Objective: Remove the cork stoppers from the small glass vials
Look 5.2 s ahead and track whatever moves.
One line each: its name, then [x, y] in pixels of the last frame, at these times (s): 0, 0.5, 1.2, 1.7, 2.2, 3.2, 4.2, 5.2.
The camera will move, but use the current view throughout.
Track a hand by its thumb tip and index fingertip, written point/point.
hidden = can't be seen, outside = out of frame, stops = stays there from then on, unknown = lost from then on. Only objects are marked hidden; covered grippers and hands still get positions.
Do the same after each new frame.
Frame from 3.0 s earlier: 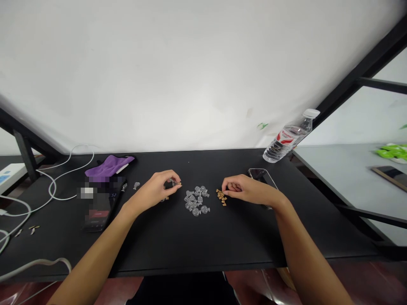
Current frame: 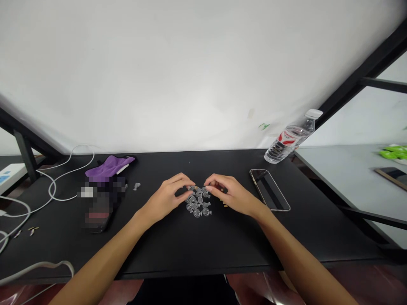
small round glass vial: [162, 192] [162, 192] [162, 192] [162, 192] [175, 187] [197, 194] hidden hidden
small round glass vial: [163, 200] [163, 200] [163, 200] [163, 200] hidden hidden hidden [197, 203]
tiny cork stopper: [195, 188] [215, 183] [226, 191] hidden hidden hidden hidden hidden
tiny cork stopper: [165, 188] [165, 188] [165, 188] [165, 188] [179, 186] [206, 192] hidden hidden
tiny cork stopper: [168, 199] [168, 199] [168, 199] [168, 199] hidden hidden hidden [202, 203]
left hand: [192, 191]/[196, 185] [196, 200]/[199, 195] [194, 199]/[197, 194] [169, 181]/[171, 182] [176, 188]/[183, 182] [201, 200]/[198, 186] [181, 199]/[180, 193] [199, 208]/[197, 205]
right hand: [208, 186]/[208, 189] [216, 184]/[218, 188] [226, 193]/[228, 194] [227, 191]/[229, 194] [217, 186]/[219, 191] [206, 191]/[210, 197] [225, 202]/[224, 202] [204, 203]/[208, 207]

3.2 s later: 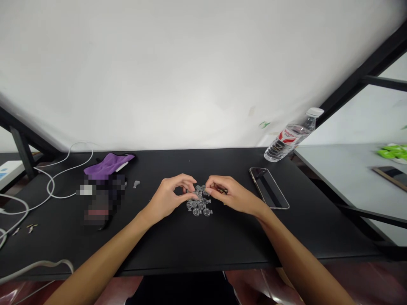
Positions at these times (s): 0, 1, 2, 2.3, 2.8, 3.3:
small round glass vial: hidden hidden [196, 201] [192, 198] [182, 201] hidden
tiny cork stopper: hidden hidden [202, 201] [207, 196] [227, 198] hidden
left hand: [201, 198]/[198, 184] [181, 197]/[180, 191] [199, 206]/[197, 202] [193, 203]/[191, 201] [184, 206]/[183, 199] [208, 224]/[216, 191]
right hand: [206, 189]/[210, 194] [225, 200]/[224, 200] [204, 201]/[208, 205] [208, 195]/[215, 201] [229, 201]/[233, 202] [227, 194]/[231, 197]

